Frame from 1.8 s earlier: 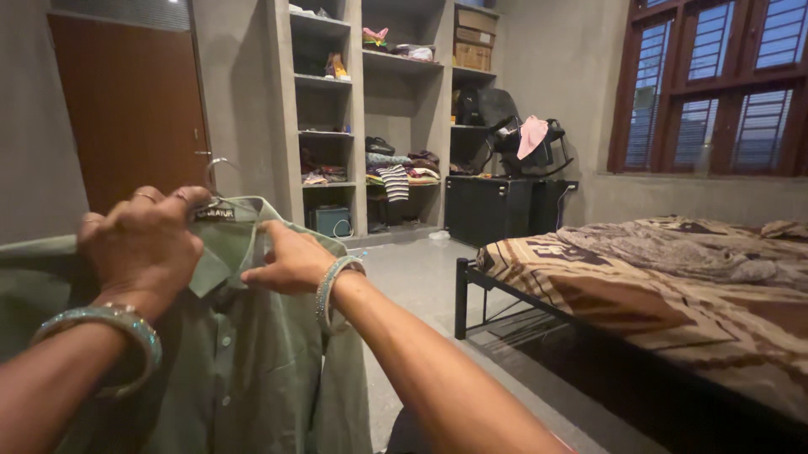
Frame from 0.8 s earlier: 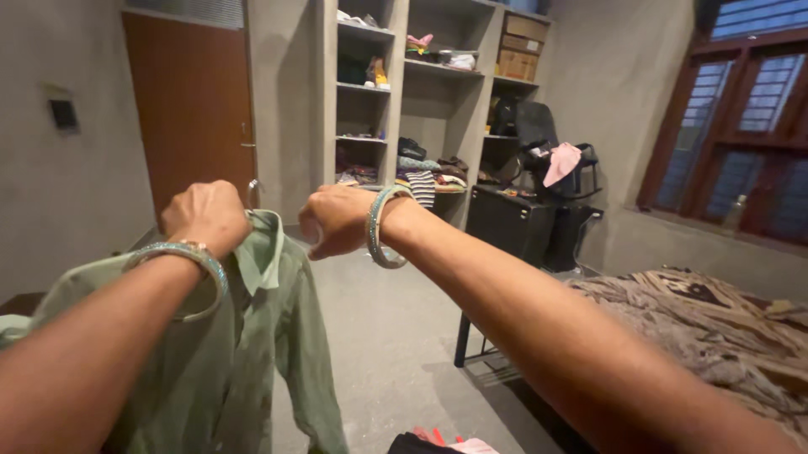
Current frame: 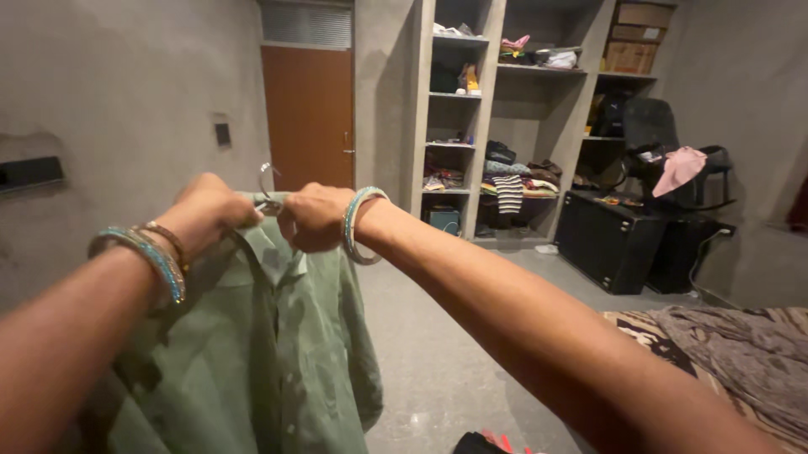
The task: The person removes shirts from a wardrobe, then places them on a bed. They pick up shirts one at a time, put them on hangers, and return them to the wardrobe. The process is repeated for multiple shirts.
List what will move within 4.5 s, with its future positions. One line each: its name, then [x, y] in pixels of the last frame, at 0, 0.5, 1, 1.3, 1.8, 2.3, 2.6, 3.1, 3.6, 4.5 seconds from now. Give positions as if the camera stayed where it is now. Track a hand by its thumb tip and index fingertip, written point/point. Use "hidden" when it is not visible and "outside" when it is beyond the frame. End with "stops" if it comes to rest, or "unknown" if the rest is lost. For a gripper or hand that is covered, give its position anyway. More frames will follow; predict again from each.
light green shirt on hanger: [246, 340] [190, 338] outside outside outside outside outside outside hidden hidden
left hand: [259, 220]/[237, 223] [194, 183]/[210, 174] outside outside outside outside unknown
right hand: [303, 234]/[294, 237] [245, 169]/[259, 173] [7, 139]/[54, 153] outside outside outside outside unknown

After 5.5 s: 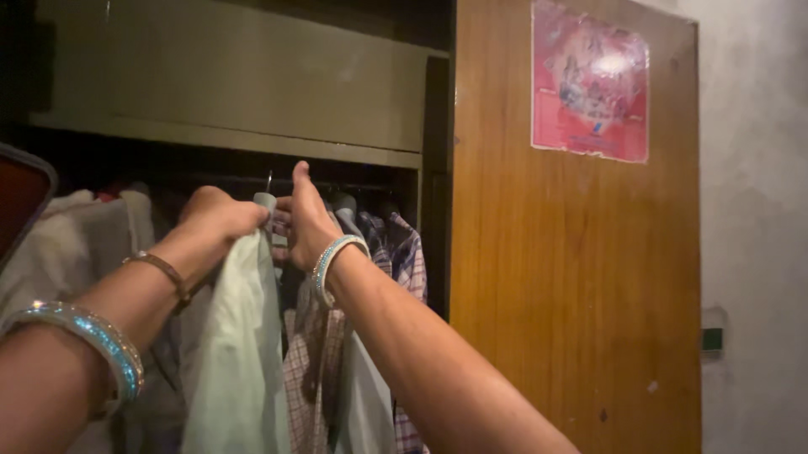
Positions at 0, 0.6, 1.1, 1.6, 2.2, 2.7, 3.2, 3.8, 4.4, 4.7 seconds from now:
light green shirt on hanger: [240, 340] [203, 311] [225, 313] [239, 329] [261, 344] [295, 344] [259, 351] [275, 419] [276, 409] [276, 409]
pink and white checked shirt: [309, 359] [301, 352] [315, 349] [311, 358] [337, 346] [337, 346] [337, 346] [320, 366] [322, 362] [330, 382]
left hand: [261, 214]/[241, 221] [238, 202]/[225, 212] [260, 207]/[249, 218] [262, 219]/[263, 231] [295, 271]/[315, 284] [309, 276]/[337, 290] [255, 212]/[258, 214] [304, 332]/[299, 309] [326, 400]/[308, 396] [333, 416]/[330, 429]
right hand: [303, 165]/[271, 205] [281, 197]/[268, 230] [288, 191]/[277, 226] [294, 191]/[278, 227] [265, 305]/[288, 302] [370, 399]/[366, 389] [311, 289]/[302, 274] [317, 274]/[333, 248] [330, 310]/[353, 324] [313, 340]/[350, 333]

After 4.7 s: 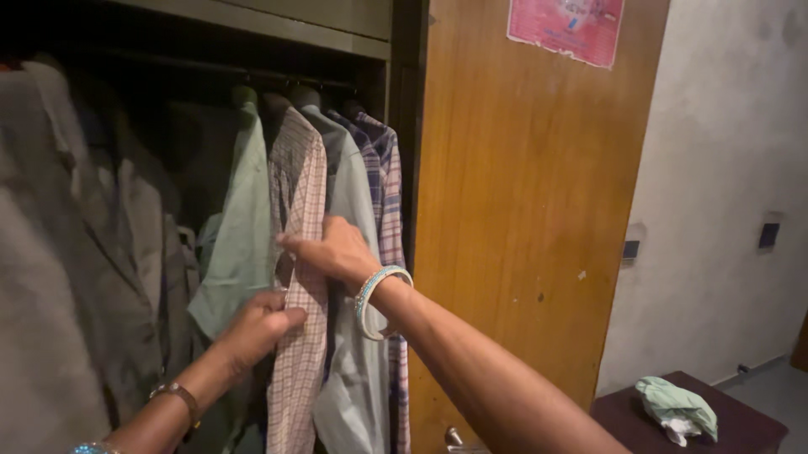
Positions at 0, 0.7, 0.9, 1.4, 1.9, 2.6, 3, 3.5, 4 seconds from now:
light green shirt on hanger: [234, 265] [234, 265] [268, 227] [255, 307] [259, 314] [270, 359] [284, 335] [298, 335] [286, 292]
pink and white checked shirt: [300, 277] [334, 321] [326, 317] [333, 330] [352, 283] stops
left hand: [303, 315]/[300, 326] [307, 269]/[299, 265] [294, 250]/[254, 219] [247, 287]/[219, 285] [219, 270]/[230, 268] [173, 273]/[181, 280] [235, 274]/[259, 275] [260, 274]/[250, 276] [295, 310]/[278, 264]
right hand: [284, 239]/[322, 238] [349, 298]/[344, 297] [342, 323]/[346, 319] [351, 372]/[382, 363] [259, 364]/[285, 302] [284, 280]/[272, 272] [339, 443]/[350, 426] [398, 419]/[402, 413] [322, 270]/[321, 261]

